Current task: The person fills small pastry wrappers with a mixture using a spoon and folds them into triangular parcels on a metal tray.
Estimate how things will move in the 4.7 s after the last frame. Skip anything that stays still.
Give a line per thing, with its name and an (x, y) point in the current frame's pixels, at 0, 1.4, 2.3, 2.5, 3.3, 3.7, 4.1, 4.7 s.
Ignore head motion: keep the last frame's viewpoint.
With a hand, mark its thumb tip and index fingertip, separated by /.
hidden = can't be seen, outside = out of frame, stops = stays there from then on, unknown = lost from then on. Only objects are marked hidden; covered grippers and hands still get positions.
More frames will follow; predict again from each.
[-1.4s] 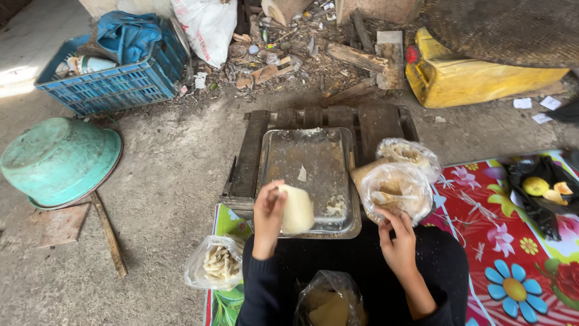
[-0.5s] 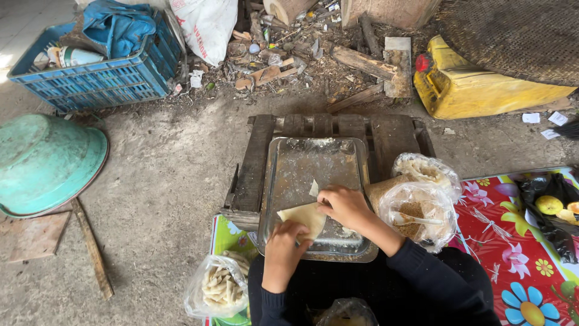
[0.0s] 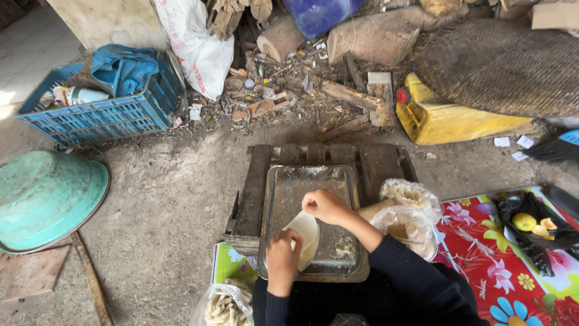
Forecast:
triangular pastry wrapper: (303, 226) (319, 174) stops
triangular pastry wrapper: hidden (316, 214) (312, 182) (312, 179) (322, 194) stops
left hand: (300, 237)/(298, 238) (310, 206)/(309, 200) (306, 179)/(306, 177) (304, 174)/(302, 174) (300, 179)/(295, 171) (285, 200)/(276, 188) (282, 217)/(271, 211) (300, 201)/(295, 189)
right hand: (305, 207)/(304, 206) (322, 210)/(328, 208) (322, 184)/(319, 184) (320, 180)/(323, 174) (343, 188)/(344, 176) (422, 193)/(408, 184) (419, 188)/(405, 187) (431, 195)/(420, 187)

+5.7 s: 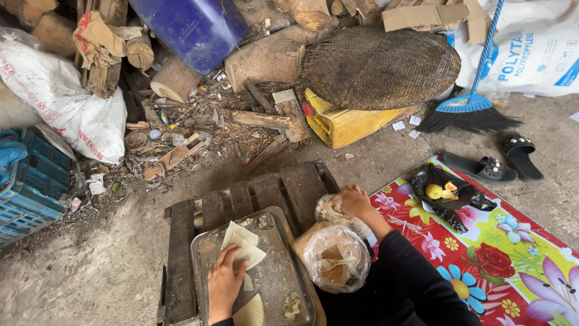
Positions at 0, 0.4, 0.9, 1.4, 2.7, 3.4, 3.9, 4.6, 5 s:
left hand: (245, 262)/(238, 249) (245, 265)/(239, 252) (244, 267)/(235, 255) (238, 279)/(226, 266) (236, 256)/(227, 241) (234, 255)/(228, 240) (232, 256)/(228, 241) (232, 255)/(228, 241) (231, 257)/(222, 240)
right hand: (346, 209)/(332, 204) (350, 199)/(341, 201) (368, 222)/(363, 210) (367, 229)/(366, 220) (331, 201)/(327, 195) (249, 218)/(233, 210) (262, 234)/(227, 226) (258, 243)/(232, 236) (247, 214)/(241, 205)

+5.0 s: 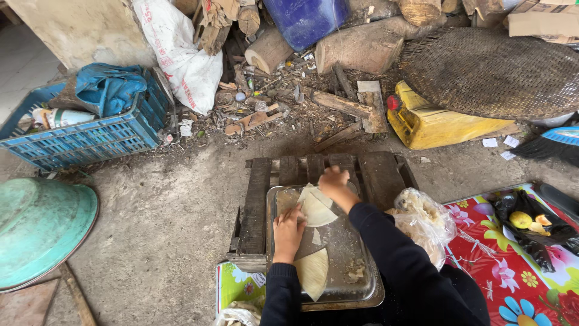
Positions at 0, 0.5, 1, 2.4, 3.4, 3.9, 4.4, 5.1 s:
left hand: (305, 222)/(300, 205) (313, 283)/(310, 264) (310, 265)/(306, 254) (303, 240)/(303, 235) (298, 245)/(306, 236) (311, 237)/(306, 232) (307, 217)/(303, 207) (305, 222)/(300, 213)
right hand: (326, 188)/(320, 179) (451, 208)/(437, 198) (436, 220)/(427, 214) (433, 216)/(432, 208) (442, 221)/(442, 211) (436, 222)/(435, 217) (434, 218)/(426, 213) (438, 209)/(426, 199)

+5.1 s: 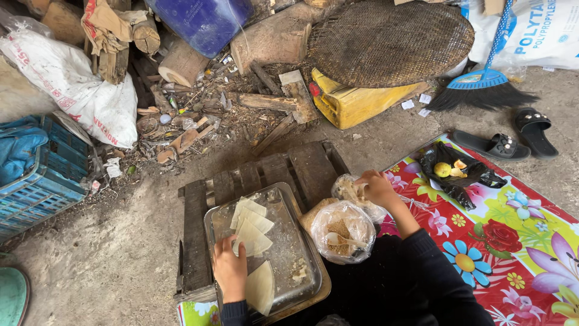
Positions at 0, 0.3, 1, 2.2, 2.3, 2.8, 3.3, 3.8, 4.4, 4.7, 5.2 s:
left hand: (241, 243)/(234, 236) (242, 253)/(237, 246) (238, 259)/(232, 251) (251, 250)/(240, 237) (252, 249)/(242, 237) (250, 248)/(244, 238) (247, 249)/(245, 238) (247, 244)/(246, 239) (246, 241)/(234, 229) (258, 269)/(254, 265) (271, 302)/(263, 292)
right hand: (367, 190)/(354, 184) (361, 194)/(354, 192) (366, 194)/(367, 191) (268, 227)/(239, 221) (277, 225)/(246, 212) (238, 221)/(238, 192) (251, 231)/(242, 191) (252, 215)/(253, 173) (285, 257)/(270, 221) (291, 262)/(280, 230) (366, 221)/(364, 206)

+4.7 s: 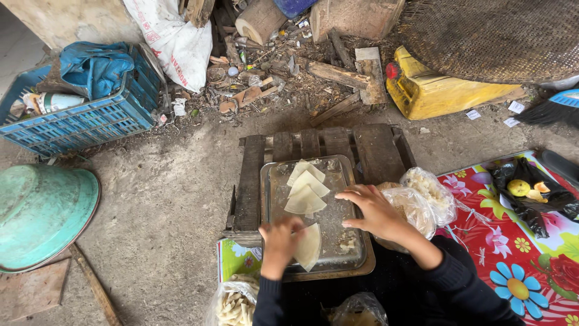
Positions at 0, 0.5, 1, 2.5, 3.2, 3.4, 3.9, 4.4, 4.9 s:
triangular pastry wrapper: hidden hidden (305, 237) (310, 222) stops
left hand: (305, 228)/(302, 223) (312, 261)/(307, 250) (299, 243)/(299, 242) (301, 230)/(296, 223) (299, 224)/(291, 216) (298, 225)/(287, 209) (299, 224)/(289, 208) (299, 222)/(291, 218) (270, 248)/(263, 243)
right hand: (344, 227)/(338, 196) (430, 207)/(430, 192) (422, 216)/(421, 199) (299, 210)/(298, 163) (297, 213)/(287, 165) (298, 206)/(293, 158) (306, 215)/(294, 166) (406, 207)/(411, 183) (392, 243)/(395, 233)

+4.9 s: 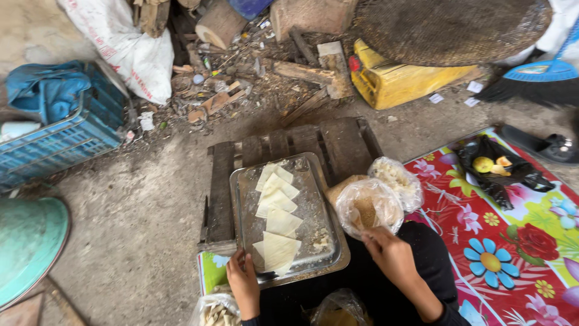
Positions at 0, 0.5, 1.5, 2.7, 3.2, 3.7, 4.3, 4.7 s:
triangular pastry wrapper: (282, 223) (282, 223) (282, 223) (282, 223) (282, 223) (282, 233) (296, 243) (298, 242)
white plastic spoon: (360, 225) (377, 219) (366, 215) (379, 217) (371, 220) stops
left hand: (248, 255)/(241, 252) (258, 277)/(245, 273) (280, 255)/(274, 243) (279, 250)/(272, 237) (277, 250)/(271, 244) (281, 252)/(268, 238) (293, 260)/(287, 245) (295, 265)/(295, 254)
right hand: (364, 238)/(366, 228) (390, 225)/(390, 218) (399, 220)/(393, 216) (401, 218)/(402, 211) (304, 237)/(311, 224) (301, 232)/(301, 228) (313, 248)/(309, 241) (306, 249)/(301, 239)

